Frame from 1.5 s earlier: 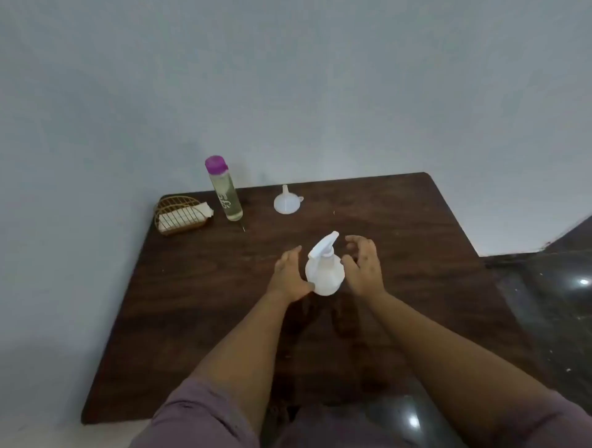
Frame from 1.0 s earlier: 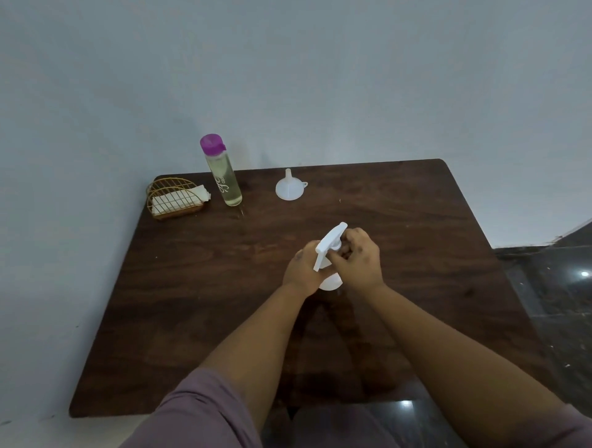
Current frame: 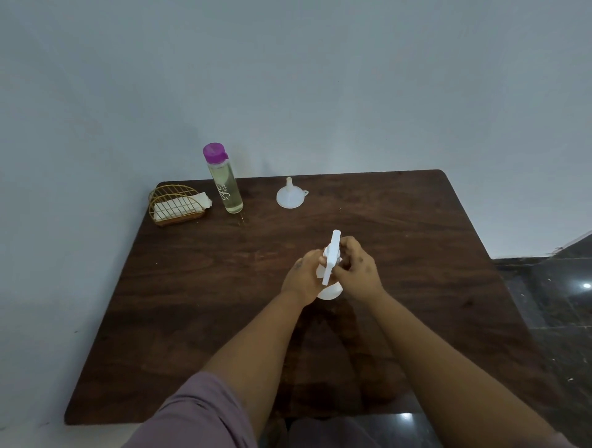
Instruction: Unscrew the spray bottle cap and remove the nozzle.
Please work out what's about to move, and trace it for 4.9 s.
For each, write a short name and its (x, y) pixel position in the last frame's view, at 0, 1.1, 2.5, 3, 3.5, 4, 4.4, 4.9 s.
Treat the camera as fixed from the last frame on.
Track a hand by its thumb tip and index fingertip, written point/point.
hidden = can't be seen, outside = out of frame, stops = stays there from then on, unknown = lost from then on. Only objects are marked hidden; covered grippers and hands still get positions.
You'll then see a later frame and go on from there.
white spray nozzle with tube: (333, 254) (332, 252) (330, 253) (354, 205) (397, 189) (439, 181) (494, 172) (443, 259)
left hand: (339, 275)/(330, 257) (338, 272)/(332, 257) (333, 274)/(326, 260) (346, 277)/(327, 255) (340, 276)/(320, 253) (349, 264)/(326, 244) (355, 234)/(328, 218) (405, 240)/(408, 246)
right hand: (327, 261)/(333, 250) (322, 268)/(334, 243) (322, 264)/(330, 249) (348, 217)/(350, 196) (375, 192)/(384, 178) (410, 184)/(423, 168) (455, 169)/(467, 158) (424, 265)/(435, 240)

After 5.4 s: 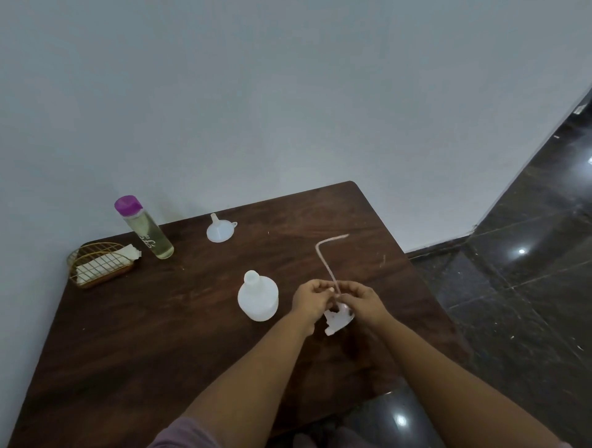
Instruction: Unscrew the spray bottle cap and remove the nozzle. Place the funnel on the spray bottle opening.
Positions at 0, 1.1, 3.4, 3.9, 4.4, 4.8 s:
white spray nozzle with tube: (339, 319) (312, 268) stops
white plastic funnel: (220, 230) (220, 230) (217, 226) (206, 227) (223, 264) (229, 259)
left hand: (329, 292)/(334, 290) (316, 286)/(312, 273) (205, 223)/(210, 230) (201, 228)/(205, 228) (210, 255)/(217, 250) (224, 251)/(236, 254)
right hand: (338, 296)/(331, 291) (340, 292)/(346, 274) (236, 228)/(237, 229) (226, 216)/(223, 224) (250, 246)/(245, 242) (255, 236)/(263, 237)

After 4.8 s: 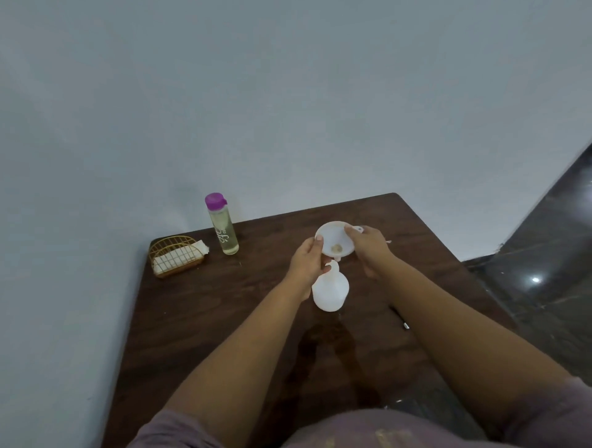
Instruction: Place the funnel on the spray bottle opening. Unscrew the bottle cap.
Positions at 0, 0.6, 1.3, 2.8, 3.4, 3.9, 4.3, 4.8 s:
white plastic funnel: (336, 239) (334, 244) (335, 242) (332, 251) stops
left hand: (322, 236)/(328, 240) (321, 238)/(324, 238) (318, 237)/(322, 236) (311, 242)/(309, 242) (247, 222)/(236, 218) (228, 216)/(198, 204) (230, 213)/(214, 207) (229, 214)/(218, 208)
right hand: (345, 226)/(346, 229) (350, 230)/(349, 227) (349, 228)/(346, 227) (341, 236)/(345, 235) (273, 219)/(279, 207) (225, 204)/(225, 181) (213, 211)/(208, 194) (214, 210)/(214, 197)

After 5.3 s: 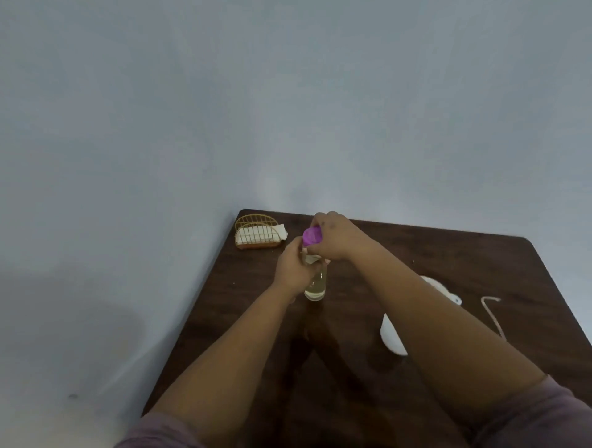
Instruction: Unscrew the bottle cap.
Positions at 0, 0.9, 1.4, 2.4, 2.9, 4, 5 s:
clear bottle of yellowish liquid: (315, 275) (311, 335) (312, 335) (312, 333) (311, 339) (312, 330) (315, 323)
purple bottle cap: (313, 236) hidden hidden (308, 295) (307, 291) (309, 301) (432, 388)
left hand: (329, 261)/(319, 240) (324, 314)/(324, 300) (324, 332)/(327, 307) (324, 333)/(329, 308) (321, 333)/(329, 310) (325, 333)/(327, 306) (373, 399)/(330, 362)
right hand: (305, 249)/(311, 226) (287, 282)/(304, 284) (297, 302)/(298, 291) (289, 306)/(299, 276) (291, 293)/(313, 284) (321, 323)/(297, 302) (423, 406)/(436, 374)

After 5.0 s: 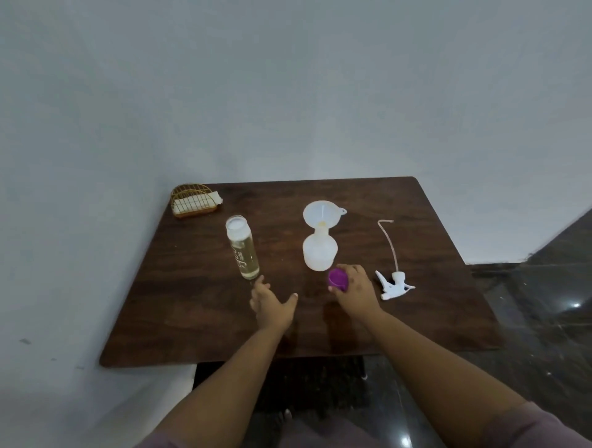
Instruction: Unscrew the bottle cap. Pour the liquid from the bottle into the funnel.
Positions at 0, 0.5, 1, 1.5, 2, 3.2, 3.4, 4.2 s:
clear bottle of yellowish liquid: (243, 248) (243, 248) (243, 248) (243, 248) (243, 248) (246, 247) (253, 251) (351, 270)
purple bottle cap: (338, 279) (365, 302) (371, 299) (376, 299) (382, 301) stops
left hand: (294, 294)/(261, 277) (312, 314)/(289, 293) (313, 313)/(294, 292) (317, 309)/(298, 289) (294, 303)/(271, 282) (250, 244)/(242, 232) (257, 247)/(250, 236) (362, 271)/(343, 246)
right hand: (329, 289)/(338, 267) (361, 311)/(370, 293) (365, 307)/(379, 290) (369, 308)/(382, 288) (334, 294)/(337, 271) (233, 248)/(240, 233) (241, 252)/(247, 236) (339, 270)/(348, 246)

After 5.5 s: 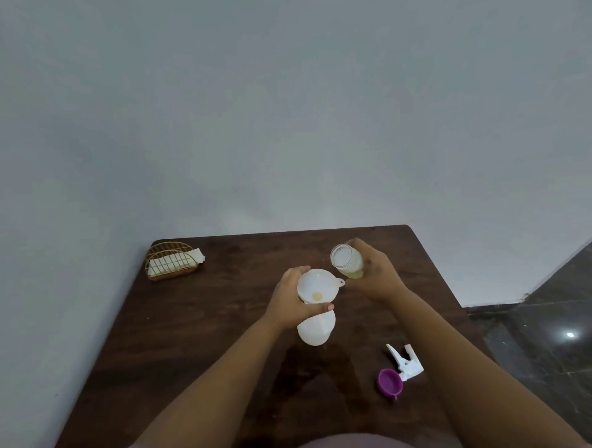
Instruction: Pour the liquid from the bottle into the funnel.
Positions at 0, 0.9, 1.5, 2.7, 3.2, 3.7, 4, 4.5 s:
right hand: (338, 282)/(343, 255) (334, 280)/(327, 253) stops

